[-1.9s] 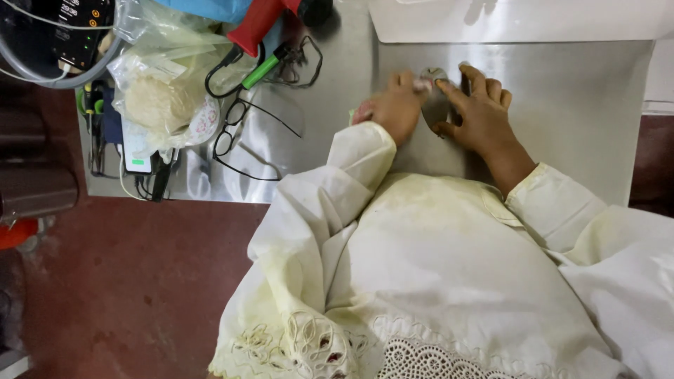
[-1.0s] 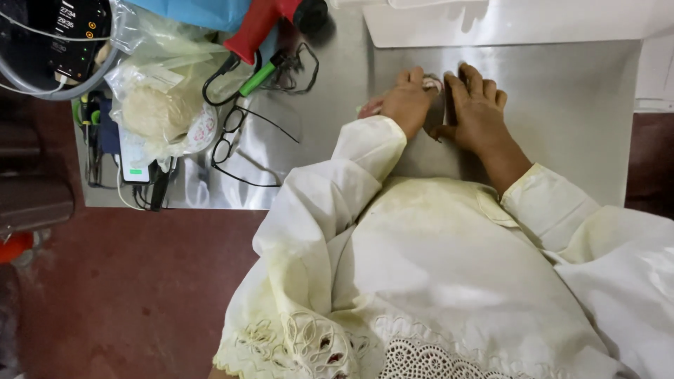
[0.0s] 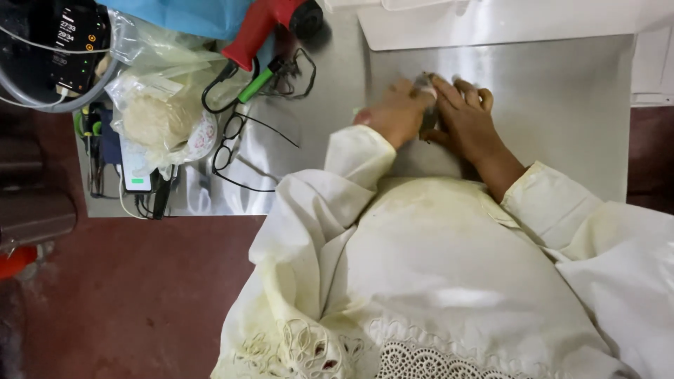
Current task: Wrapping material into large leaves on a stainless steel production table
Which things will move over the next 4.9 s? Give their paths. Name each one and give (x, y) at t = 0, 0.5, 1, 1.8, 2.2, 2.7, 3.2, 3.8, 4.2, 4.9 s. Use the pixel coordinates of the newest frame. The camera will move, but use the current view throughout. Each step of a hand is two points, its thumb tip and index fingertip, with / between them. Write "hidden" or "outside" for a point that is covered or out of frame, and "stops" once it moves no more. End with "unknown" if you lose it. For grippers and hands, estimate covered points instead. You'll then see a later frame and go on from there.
red and white cloth: (424, 93) (417, 122) (416, 137) (388, 129) (406, 110) (427, 124) (427, 138) (429, 104) (426, 125) (415, 75)
broad olive dried leaf: (428, 105) (424, 101) (422, 106) (451, 68) (439, 114) (437, 112) (439, 112) (441, 122) (439, 114) (436, 118)
left hand: (423, 119)/(430, 102) (414, 130)/(422, 127) (419, 141)/(424, 148) (392, 115)/(391, 103) (413, 118)/(417, 99) (427, 140)/(432, 140) (415, 159)/(433, 142) (429, 107)/(422, 103) (415, 142)/(428, 133) (407, 91)/(423, 77)
right hand: (425, 136)/(430, 92) (421, 146)/(432, 89) (423, 153)/(429, 95) (465, 92)/(463, 95) (429, 152)/(444, 137) (446, 140)/(448, 109) (443, 140)/(443, 98) (444, 147)/(441, 89) (443, 141)/(442, 87) (454, 145)/(435, 91)

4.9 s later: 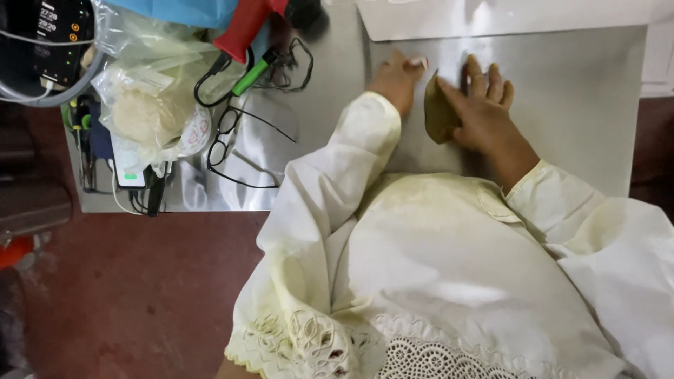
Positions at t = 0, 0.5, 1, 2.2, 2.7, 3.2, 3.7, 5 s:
red and white cloth: (418, 64) (409, 113) (413, 121) hidden hidden (427, 119) (428, 97) (431, 95)
left hand: (409, 80)/(426, 66) (407, 128)/(410, 124) (412, 135)/(424, 129) (419, 156)/(436, 140) (439, 124)/(423, 120) (437, 135)/(430, 133) (428, 110)/(437, 112) (437, 101)/(433, 97)
right hand: (457, 138)/(438, 81) (448, 124)/(436, 123) (439, 121)/(449, 90) (427, 137)/(439, 88) (426, 145)/(441, 85) (434, 143)/(443, 82) (439, 130)/(443, 83) (449, 124)/(447, 115)

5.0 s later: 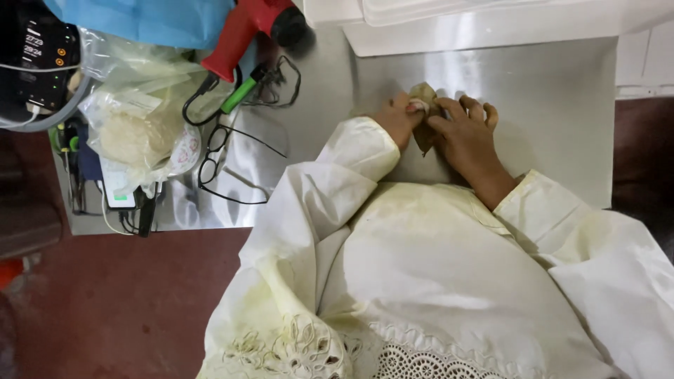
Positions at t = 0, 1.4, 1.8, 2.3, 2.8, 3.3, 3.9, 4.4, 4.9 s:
red and white cloth: (417, 106) (385, 130) (389, 131) (396, 132) (413, 126) (402, 94) (375, 134) (352, 167) (344, 181)
broad olive dried leaf: (424, 116) (424, 114) (425, 140) (429, 142) (429, 138) (422, 139) (427, 138) (402, 102) outside
left hand: (423, 113)/(419, 108) (388, 112)/(400, 101) (414, 110)/(405, 91) (418, 118)/(409, 99) (410, 140)/(419, 128) (401, 110)/(413, 98) (421, 136)/(418, 133) (358, 137)/(357, 138) (350, 140)/(348, 152)
right hand: (436, 135)/(433, 126) (421, 120)/(432, 92) (422, 122)/(427, 110) (423, 127)/(424, 116) (427, 123)/(429, 103) (432, 126)/(426, 111) (429, 117)/(442, 109) (417, 117)/(439, 129) (330, 4)/(338, 24)

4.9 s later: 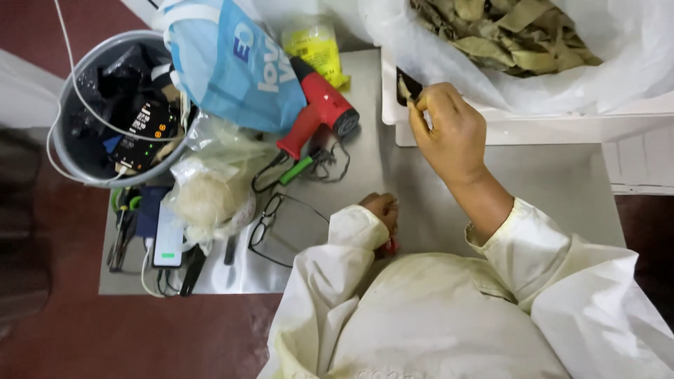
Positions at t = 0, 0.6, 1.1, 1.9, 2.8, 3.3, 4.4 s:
red and white cloth: (390, 242) (389, 243) (430, 159) (420, 211) (411, 177) (424, 230) (417, 215)
long folded dried leaf: hidden hidden hidden (439, 186) (448, 190) (453, 210) (425, 175)
narrow dried leaf: hidden hidden hidden (469, 200) (475, 196) (483, 204) (497, 205)
left hand: (397, 206)/(394, 217) (399, 206)/(399, 214) (433, 155)/(439, 133) (423, 186)/(421, 178) (422, 193)/(413, 176) (444, 181)/(436, 176) (424, 195)/(405, 171)
right hand: (418, 103)/(426, 115) (489, 68)/(482, 48) (508, 73)/(517, 83) (480, 200)/(485, 197) (481, 185)/(481, 193) (485, 199)/(475, 203) (477, 187)/(469, 179)

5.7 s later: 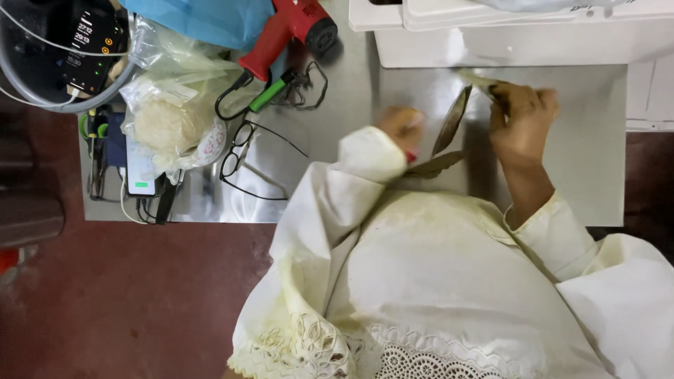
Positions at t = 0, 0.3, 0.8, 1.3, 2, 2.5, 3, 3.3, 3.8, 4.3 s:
red and white cloth: (411, 142) (380, 132) (396, 122) (396, 120) (395, 120) (396, 114) (397, 115) (402, 95) (406, 108) (406, 112)
long folded dried leaf: (479, 82) (400, 122) (408, 116) (409, 118) (411, 119) (408, 126) (409, 127) (411, 128) stops
left hand: (418, 128)/(419, 118) (398, 119)/(380, 117) (398, 134)/(397, 118) (399, 127)/(398, 120) (402, 102)/(399, 95) (409, 115)/(388, 118) (403, 116)/(385, 120) (407, 96)/(393, 101) (413, 111)/(397, 113) (412, 107)/(397, 108)
right hand: (492, 106)/(492, 94) (407, 118)/(406, 122) (403, 129)/(409, 126) (408, 126)/(418, 124) (414, 152)/(403, 126) (422, 141)/(406, 135) (417, 142)/(403, 138) (412, 142)/(405, 133) (418, 139)/(410, 132) (417, 140)/(409, 137)

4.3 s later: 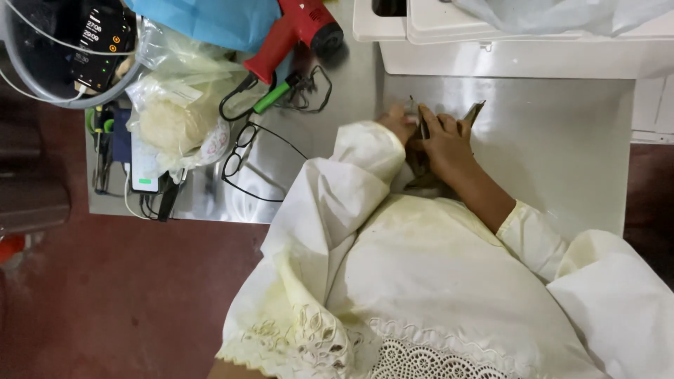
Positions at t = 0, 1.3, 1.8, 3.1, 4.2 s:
red and white cloth: (411, 121) (380, 123) (382, 138) (392, 141) (393, 93)
long folded dried leaf: (417, 142) (409, 110) (394, 121) (400, 126) (405, 128)
left hand: (418, 116)/(402, 116) (385, 124)/(372, 125) (386, 139)/(376, 143) (396, 134)/(388, 128) (394, 90)/(383, 90)
right hand: (421, 150)/(413, 147) (418, 130)/(415, 129) (404, 139)/(404, 117) (397, 149)/(402, 112) (411, 160)/(407, 115)

